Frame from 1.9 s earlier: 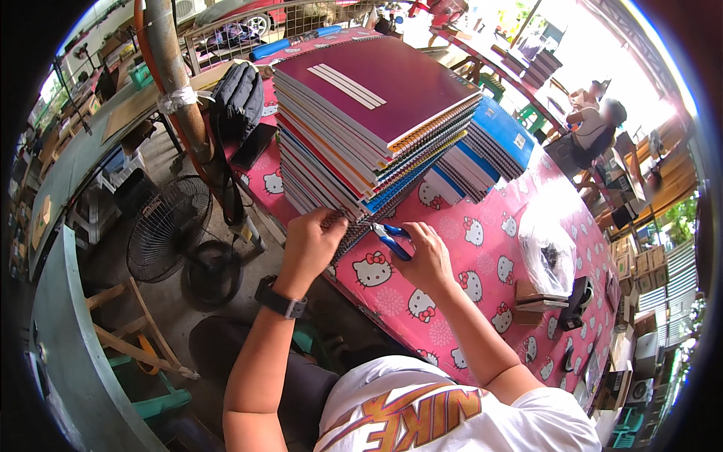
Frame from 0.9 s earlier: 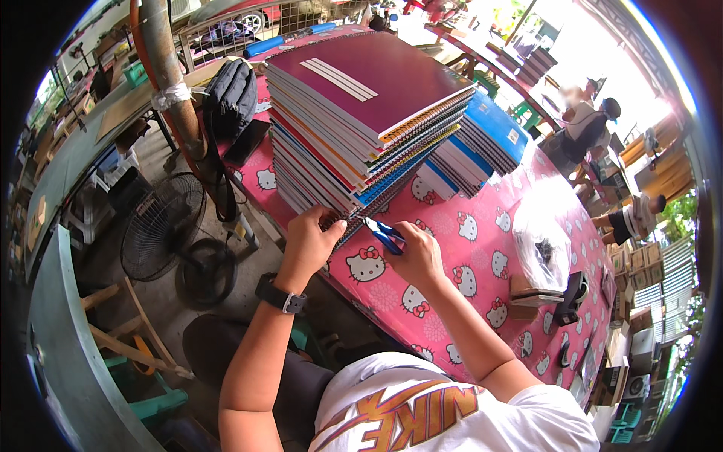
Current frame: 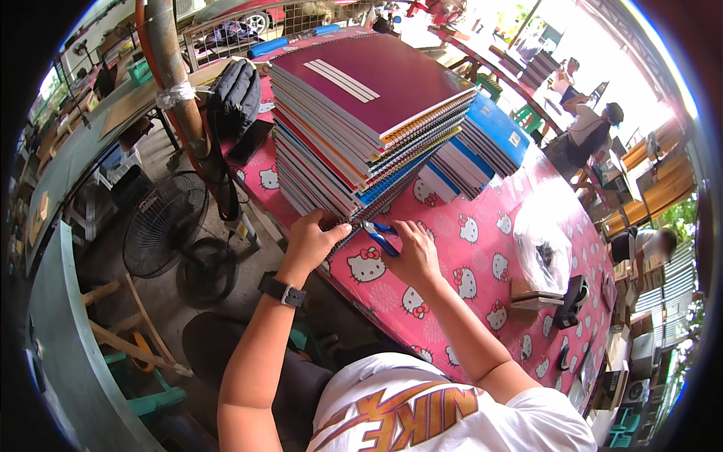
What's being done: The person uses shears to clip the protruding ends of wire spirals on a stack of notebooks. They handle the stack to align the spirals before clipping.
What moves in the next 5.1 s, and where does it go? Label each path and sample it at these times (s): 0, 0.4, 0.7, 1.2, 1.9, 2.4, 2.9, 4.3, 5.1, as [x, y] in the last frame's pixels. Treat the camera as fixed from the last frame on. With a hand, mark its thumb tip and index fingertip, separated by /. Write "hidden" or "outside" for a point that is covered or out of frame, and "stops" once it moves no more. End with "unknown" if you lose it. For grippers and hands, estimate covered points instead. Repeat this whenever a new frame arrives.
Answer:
blue-handled wire shears: [378, 235] [379, 236] [381, 238] [377, 238] [379, 242] [377, 238] [377, 243] [401, 261] [406, 262]
bunch of black wire clippings: [329, 223] [333, 225] [327, 223] [330, 226] [334, 227] [337, 230] [324, 224] [348, 269] [548, 245]
left hand: [344, 226]/[337, 223] [349, 230]/[340, 221] [341, 230]/[333, 222] [344, 232]/[336, 219] [347, 235]/[340, 221] [352, 238]/[341, 225] [336, 231]/[329, 224] [354, 276]/[352, 271] [378, 286]/[382, 269]
right hand: [388, 251]/[393, 223] [383, 254]/[388, 232] [387, 254]/[392, 232] [382, 254]/[388, 233] [382, 255]/[385, 237] [381, 252]/[386, 230] [383, 259]/[385, 233] [401, 271]/[409, 251] [557, 245]/[551, 245]

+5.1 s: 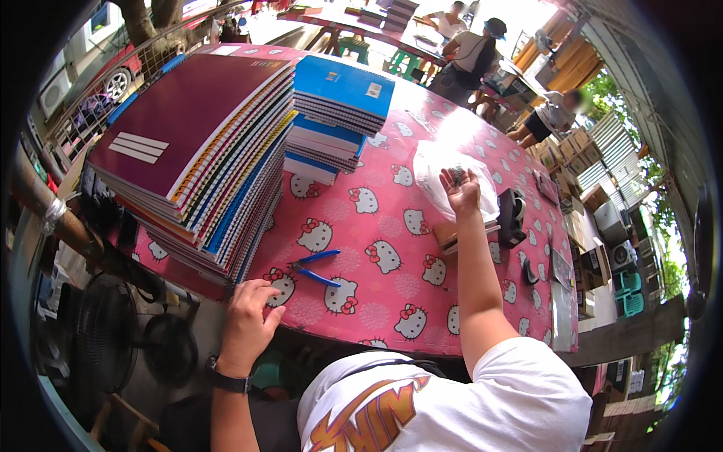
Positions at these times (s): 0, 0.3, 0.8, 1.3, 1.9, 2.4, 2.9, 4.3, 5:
blue-handled wire shears: [312, 267] [312, 267] [312, 267] [303, 260] [293, 264] [283, 260] stops
left hand: [286, 310]/[281, 293] [247, 300]/[237, 301] [242, 276]/[231, 278] [247, 275]/[237, 274] [242, 279]/[236, 277] [241, 281]/[235, 278] [243, 281]/[235, 276] [242, 282]/[235, 280] [234, 279]/[228, 277]
right hand: [467, 172]/[461, 175] [378, 220]/[379, 206] [330, 277]/[323, 250] [324, 256]/[296, 272] [304, 261]/[290, 277] [286, 272]/[278, 252] [283, 267]/[273, 249] [289, 269]/[274, 249] [289, 273]/[279, 256]

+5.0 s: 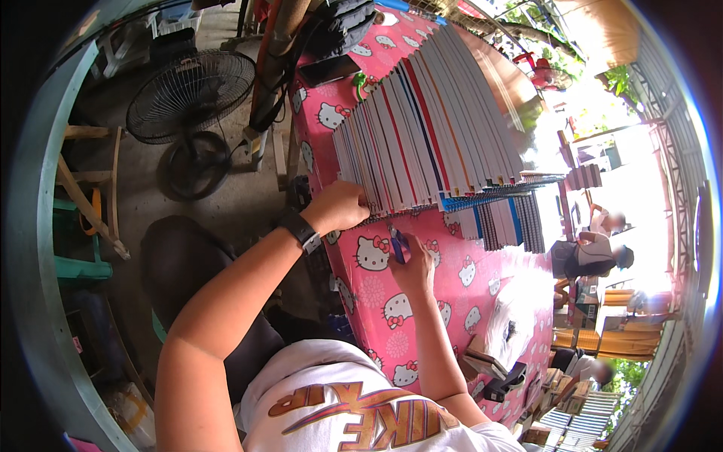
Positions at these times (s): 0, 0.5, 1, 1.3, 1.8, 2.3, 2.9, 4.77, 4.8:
blue-handled wire shears: [399, 242] [393, 241] [393, 244] [390, 241] [390, 244] [389, 243] [382, 243] stops
bunch of black wire clippings: [364, 202] [371, 215] [362, 209] [368, 215] [361, 213] [361, 211] [360, 215] [352, 214] [351, 214]
left hand: [364, 213]/[358, 205] [370, 226]/[365, 215] [366, 220]/[356, 214] [371, 226]/[361, 216] [363, 226]/[355, 216] [362, 224]/[353, 214] [360, 229]/[350, 218] [351, 227]/[342, 220] [351, 229]/[343, 221]
right hand: [393, 256]/[402, 239] [389, 254]/[399, 234] [389, 254]/[399, 237] [386, 255]/[396, 239] [387, 256]/[397, 237] [385, 256]/[393, 242] [379, 258]/[389, 243] stops

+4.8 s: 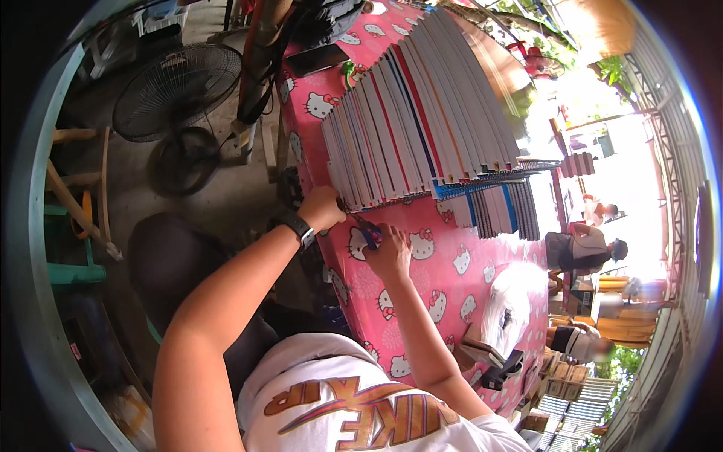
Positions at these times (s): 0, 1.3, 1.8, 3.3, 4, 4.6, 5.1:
blue-handled wire shears: [368, 232] [366, 234] [370, 236] [366, 232] [396, 246] [435, 265] [435, 265]
bunch of black wire clippings: [341, 203] [345, 210] [342, 208] [341, 210] [336, 255] [432, 286] hidden
left hand: [342, 219]/[333, 211] [340, 217]/[342, 203] [339, 213]/[337, 205] [337, 215]/[334, 208] [339, 263]/[332, 247] [416, 303]/[435, 291] [436, 259]/[437, 243]
right hand: [367, 248]/[380, 228] [364, 248]/[376, 233] [367, 251]/[377, 238] [367, 249]/[380, 232] [388, 254]/[406, 239] [439, 273]/[430, 269] [541, 323]/[542, 325]

